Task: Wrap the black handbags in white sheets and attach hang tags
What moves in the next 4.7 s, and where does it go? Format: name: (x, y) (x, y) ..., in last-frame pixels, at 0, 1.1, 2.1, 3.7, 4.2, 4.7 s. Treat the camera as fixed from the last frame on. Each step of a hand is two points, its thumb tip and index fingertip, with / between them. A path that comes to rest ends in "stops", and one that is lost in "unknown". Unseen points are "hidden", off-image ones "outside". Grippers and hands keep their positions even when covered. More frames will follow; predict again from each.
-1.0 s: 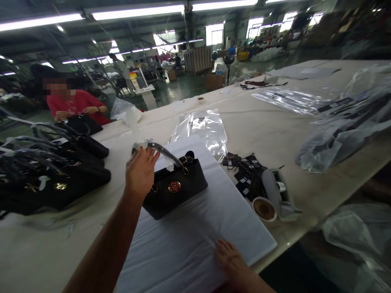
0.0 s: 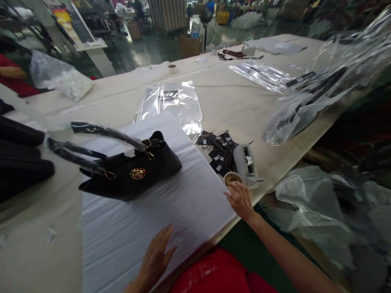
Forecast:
black handbag with gold emblem: (136, 173) (136, 173) (132, 164) hidden hidden (160, 199)
white wrapping sheet: (153, 208) (155, 213) (128, 170) hidden (147, 145) (123, 164)
left hand: (171, 243)/(173, 226) (165, 227)/(170, 226) (114, 163)/(120, 155) unknown
right hand: (224, 192)/(224, 188) (193, 223)/(185, 206) (132, 144)/(129, 136) (148, 144)/(142, 140) (147, 147)/(141, 142) (104, 147)/(109, 151)

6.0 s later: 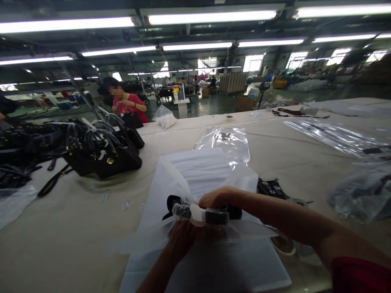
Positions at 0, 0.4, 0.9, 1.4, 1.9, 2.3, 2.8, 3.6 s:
black handbag with gold emblem: (205, 218) (205, 216) (200, 220) (198, 215) (199, 215) (203, 214) (198, 218) (197, 216)
white wrapping sheet: (205, 220) (205, 221) (205, 216) (204, 208) (205, 207) (206, 212) (199, 223) (200, 216)
left hand: (193, 226)/(201, 219) (195, 224)/(203, 218) (193, 229)/(210, 227) (196, 233)/(208, 229) (200, 233)/(209, 226) (199, 230)/(207, 221) (196, 238)/(202, 226) (193, 241)/(201, 230)
right hand: (203, 218)/(201, 214) (208, 212)/(194, 202) (304, 200)/(300, 195) (312, 233)/(312, 237) (329, 270)/(318, 269) (305, 282)/(306, 290) (202, 223)/(203, 232) (207, 230)/(209, 248)

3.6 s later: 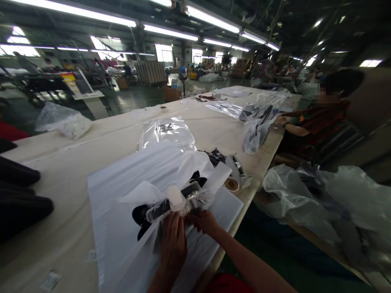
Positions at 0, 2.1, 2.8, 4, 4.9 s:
white wrapping sheet: (177, 208) (170, 221) stops
black hang tag: hidden hidden (234, 216) (207, 226) (180, 240)
right hand: (187, 215)/(194, 227) (240, 188)/(235, 187) (240, 213)/(235, 218) (208, 219)/(212, 228) (187, 223)/(186, 227)

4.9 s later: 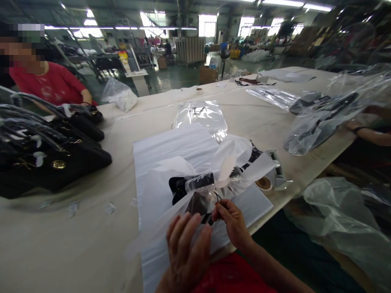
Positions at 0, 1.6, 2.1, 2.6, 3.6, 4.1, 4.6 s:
black hang tag: (209, 216) hidden hidden hidden (207, 220) (199, 205) (198, 197)
left hand: (203, 225)/(202, 216) (183, 186)/(187, 187) (181, 186)/(187, 184) (178, 190)/(182, 196) (192, 218)/(191, 223) (195, 224)/(192, 221) (193, 212)/(193, 216)
right hand: (218, 204)/(215, 207) (197, 195)/(197, 200) (195, 194)/(195, 197) unknown

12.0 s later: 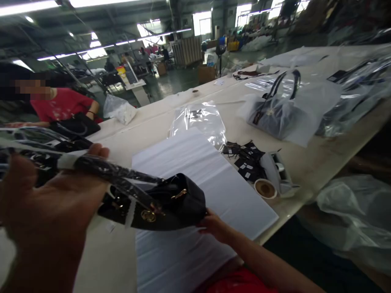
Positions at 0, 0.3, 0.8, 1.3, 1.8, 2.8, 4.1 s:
black handbag with gold emblem: (156, 208) (179, 183) (179, 175) (180, 175) (176, 174) stops
white wrapping sheet: (199, 208) (199, 208) (199, 208) (199, 208) (199, 208) (198, 209) (171, 172)
left hand: (64, 160)/(90, 148) (138, 137)/(151, 133) (157, 126)/(160, 128) (163, 148)/(165, 146) (212, 259)/(210, 236) (207, 256)/(207, 244) (183, 173)/(176, 160)
right hand: (201, 223)/(198, 211) (213, 189)/(212, 181) (206, 178)/(206, 172) (229, 181)/(227, 176) (253, 198)/(252, 200) (230, 249)/(216, 230) (182, 153)/(181, 155)

